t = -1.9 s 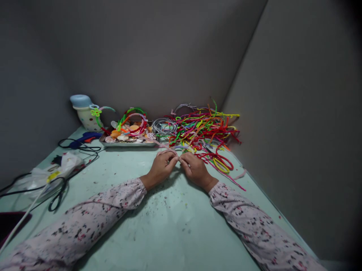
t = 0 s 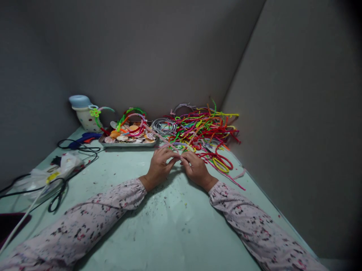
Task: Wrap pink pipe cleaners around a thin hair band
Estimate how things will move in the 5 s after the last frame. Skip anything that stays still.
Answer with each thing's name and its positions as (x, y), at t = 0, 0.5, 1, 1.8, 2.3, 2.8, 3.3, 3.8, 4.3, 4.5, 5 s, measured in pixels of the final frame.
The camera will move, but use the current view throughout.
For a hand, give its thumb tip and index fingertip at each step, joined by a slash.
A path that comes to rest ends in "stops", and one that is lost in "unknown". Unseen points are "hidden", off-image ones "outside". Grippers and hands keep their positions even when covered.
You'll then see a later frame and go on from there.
pink pipe cleaner: (170, 145) (170, 146) (170, 147) (171, 149) (171, 148) (171, 148) (172, 151) (176, 157) (176, 149) (179, 146) (176, 150)
left hand: (178, 159)/(180, 157) (179, 158)/(179, 158) (179, 158)/(178, 158) (179, 159)/(177, 159) (179, 158)/(178, 159) (179, 158)/(177, 159) (179, 159)/(177, 161) (179, 160)/(177, 163) (172, 154)/(170, 146) (169, 152)/(167, 146) (178, 160)/(180, 155)
right hand: (183, 159)/(179, 161) (182, 160)/(179, 161) (182, 160)/(179, 160) (182, 160)/(178, 159) (182, 160)/(178, 159) (182, 159)/(178, 159) (181, 161)/(178, 160) (181, 161)/(178, 161) (186, 155)/(182, 154) stops

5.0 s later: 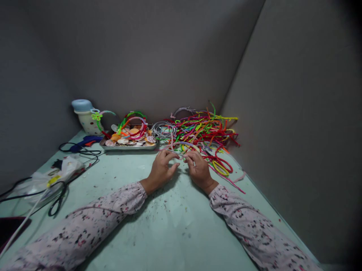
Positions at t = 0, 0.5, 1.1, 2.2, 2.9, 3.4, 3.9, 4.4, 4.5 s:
thin grey hair band: (183, 144) (185, 139) (191, 141) (179, 156) stops
pink pipe cleaner: (176, 153) (179, 152) (181, 154) (173, 171) (173, 173) (173, 173) (172, 170) stops
left hand: (178, 164)/(180, 158) (178, 161)/(177, 160) (183, 173)/(187, 170) (178, 161)/(180, 159) (179, 162)/(179, 162) stops
right hand: (188, 158)/(183, 157) (190, 156)/(186, 155) (194, 154)/(190, 153) (184, 161)/(181, 163) stops

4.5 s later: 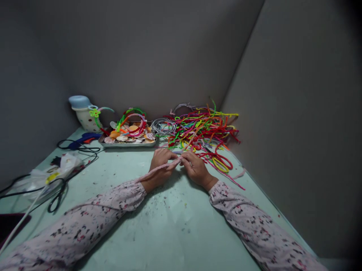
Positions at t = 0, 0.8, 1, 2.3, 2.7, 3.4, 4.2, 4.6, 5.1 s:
pink pipe cleaner: (171, 164) (171, 162) (170, 158) (169, 155) (169, 153) stops

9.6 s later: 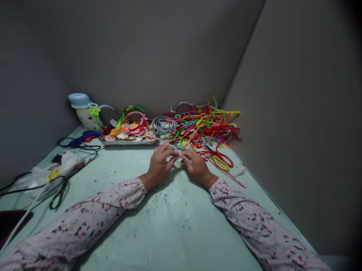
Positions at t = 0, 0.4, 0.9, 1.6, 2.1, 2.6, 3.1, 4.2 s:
pink pipe cleaner: (173, 147) (174, 149) (177, 154) (178, 155) stops
left hand: (179, 156)/(179, 155) (179, 157)/(179, 156) (179, 156)/(179, 156) (180, 156)/(178, 158) (179, 156)/(177, 159) (178, 156)/(177, 160) stops

